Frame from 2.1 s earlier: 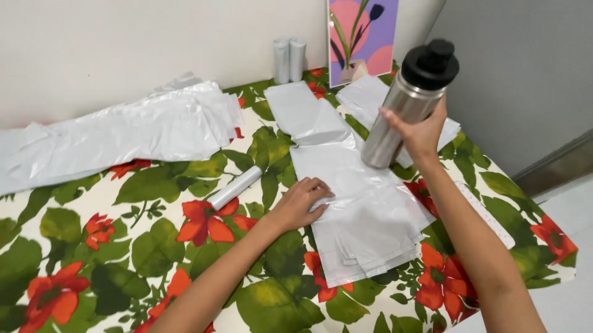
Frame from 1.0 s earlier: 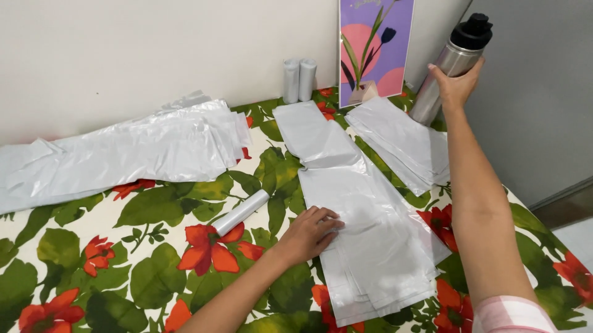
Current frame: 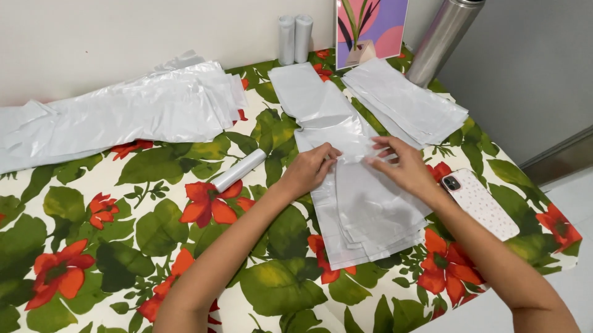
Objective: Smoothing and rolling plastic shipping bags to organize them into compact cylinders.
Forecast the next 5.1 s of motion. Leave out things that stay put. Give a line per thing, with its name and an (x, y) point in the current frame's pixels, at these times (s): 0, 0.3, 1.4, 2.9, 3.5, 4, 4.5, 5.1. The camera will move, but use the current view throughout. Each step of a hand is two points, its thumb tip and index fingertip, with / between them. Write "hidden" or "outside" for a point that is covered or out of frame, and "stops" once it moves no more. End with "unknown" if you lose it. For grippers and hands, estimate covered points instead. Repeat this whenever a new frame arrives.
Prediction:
roll of gray plastic bags: (238, 171) (238, 171) (238, 171) (262, 160) (312, 151) (305, 161) (283, 169) (274, 166)
long gray plastic shipping bag: (361, 176) (345, 161) (271, 158) (202, 153) (209, 149) (223, 154) (227, 143) (207, 147)
left hand: (333, 160)/(332, 160) (323, 148)/(321, 134) (243, 76)/(226, 67) (250, 225)/(240, 193) (283, 213)/(262, 180) (244, 175)/(229, 148) (247, 154)/(243, 132) (255, 188)/(241, 152)
right hand: (368, 162)/(373, 140) (357, 159)/(375, 133) (299, 207)/(289, 202) (256, 169)/(238, 148) (320, 153)/(306, 139) (311, 164)/(293, 165) (290, 174)/(276, 163) (275, 178)/(271, 154)

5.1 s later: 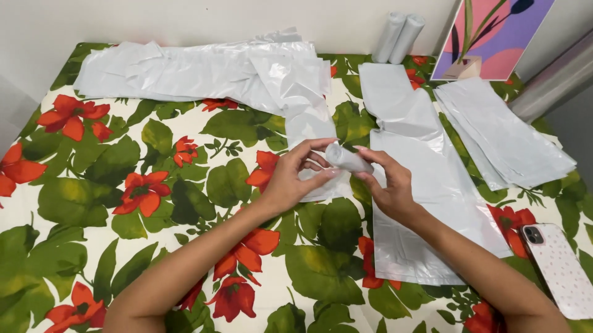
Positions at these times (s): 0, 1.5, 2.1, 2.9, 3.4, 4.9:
roll of gray plastic bags: (348, 159) (341, 158) (317, 190) (323, 188) stops
left hand: (338, 176)/(333, 138) (305, 160)/(309, 134) (308, 160)/(314, 142) (310, 194)/(309, 182) (306, 191)/(308, 182) (311, 192)/(320, 179)
right hand: (356, 173)/(361, 148) (340, 169)/(342, 149) (327, 189)/(316, 180) (327, 192)/(320, 182) (353, 195)/(340, 175) (348, 187)/(339, 181)

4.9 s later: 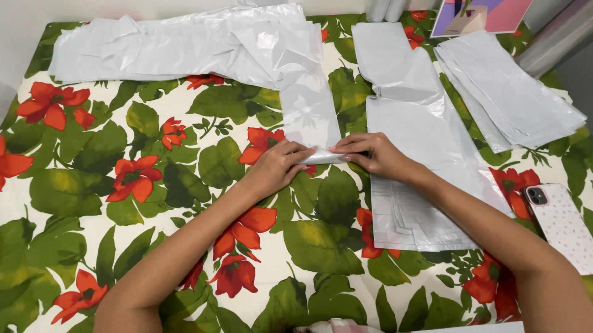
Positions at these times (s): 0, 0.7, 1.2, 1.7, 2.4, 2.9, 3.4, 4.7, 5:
left hand: (306, 166)/(314, 151) (308, 171)/(314, 151) (302, 163)/(307, 150) (299, 156)/(304, 145) (315, 164)/(308, 156) (314, 164)/(304, 157) (308, 158)/(305, 149) (311, 161)/(313, 149) (307, 156)/(309, 148)
right hand: (343, 158)/(334, 153) (339, 161)/(333, 152) (340, 160)/(339, 142) (341, 154)/(343, 144) (336, 167)/(341, 152) (337, 158)/(344, 153) (339, 154)/(342, 142) (338, 157)/(338, 147) (342, 152)/(343, 146)

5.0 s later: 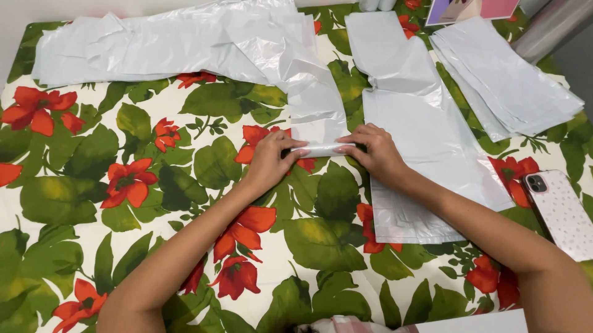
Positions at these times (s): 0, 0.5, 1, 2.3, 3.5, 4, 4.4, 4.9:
roll of gray plastic bags: (322, 150) (322, 146) (323, 150) (329, 152) (330, 151) (333, 147) (336, 150) (329, 150)
long gray plastic shipping bag: (309, 87) (311, 86) (312, 88) (319, 95) (317, 95) (316, 92) (311, 94) (307, 96)
left hand: (303, 154)/(305, 146) (301, 141)/(301, 138) (307, 152)/(311, 136) (305, 135)/(295, 126) (310, 124)/(304, 131) (324, 155)/(325, 144) (316, 154)/(321, 145) (310, 148)/(313, 140)
right hand: (339, 148)/(340, 142) (341, 140)/(346, 135) (336, 152)/(333, 146) (337, 157)/(324, 146) (341, 158)/(329, 146) (339, 156)/(337, 131) (340, 151)/(342, 122) (337, 146)/(343, 118)

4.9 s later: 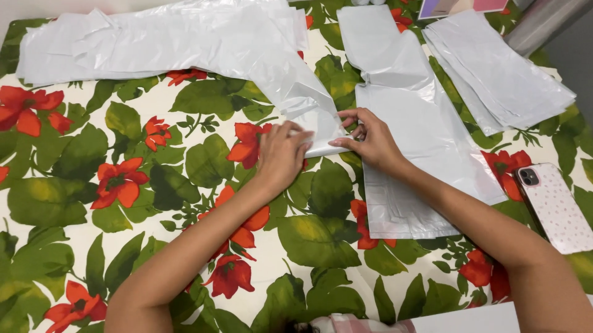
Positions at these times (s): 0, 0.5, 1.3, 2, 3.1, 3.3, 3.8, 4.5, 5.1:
roll of gray plastic bags: (326, 148) (328, 153) (326, 155) (334, 160) (333, 156) (334, 156) (331, 156) (340, 149) (336, 144)
long gray plastic shipping bag: (303, 93) (304, 98) (312, 87) (320, 97) (324, 99) (323, 99) (325, 100) (324, 97) (322, 96)
left hand: (307, 146)/(310, 138) (318, 161)/(324, 150) (317, 162)/(323, 147) (321, 168)/(327, 153) (315, 151)/(313, 133) (316, 152)/(321, 143) (322, 163)/(319, 139) (318, 154)/(327, 152) (320, 149)/(322, 129)
right hand: (334, 144)/(340, 115) (297, 75)/(315, 55) (334, 65)/(341, 36) (350, 166)/(345, 150) (353, 156)/(349, 150) (348, 164)/(345, 153) (351, 158)/(351, 149) (349, 146)/(354, 136) (349, 148)/(346, 132)

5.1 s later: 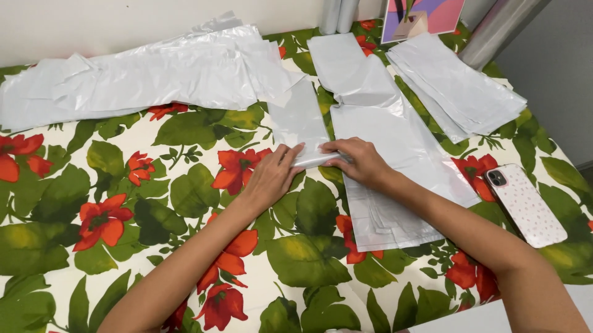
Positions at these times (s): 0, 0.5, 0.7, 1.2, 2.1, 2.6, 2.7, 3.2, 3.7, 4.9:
roll of gray plastic bags: (315, 159) (312, 158) (312, 156) (310, 154) (308, 147) (310, 149) (312, 148) (317, 147) (310, 147) (312, 146)
left hand: (301, 166)/(301, 147) (295, 163)/(295, 150) (293, 156)/(293, 140) (292, 153)/(298, 148) (295, 146)/(285, 130) (296, 148)/(303, 145) (296, 149)/(306, 145) (301, 155)/(303, 143) (295, 148)/(296, 140) (297, 154)/(298, 137)
right hand: (327, 162)/(323, 147) (326, 158)/(328, 130) (326, 155)/(327, 131) (323, 159)/(323, 151) (323, 140)/(323, 139) (324, 147)/(323, 142) (323, 156)/(324, 144) (329, 150)/(327, 127) (326, 145)/(329, 122) (331, 145)/(332, 134)

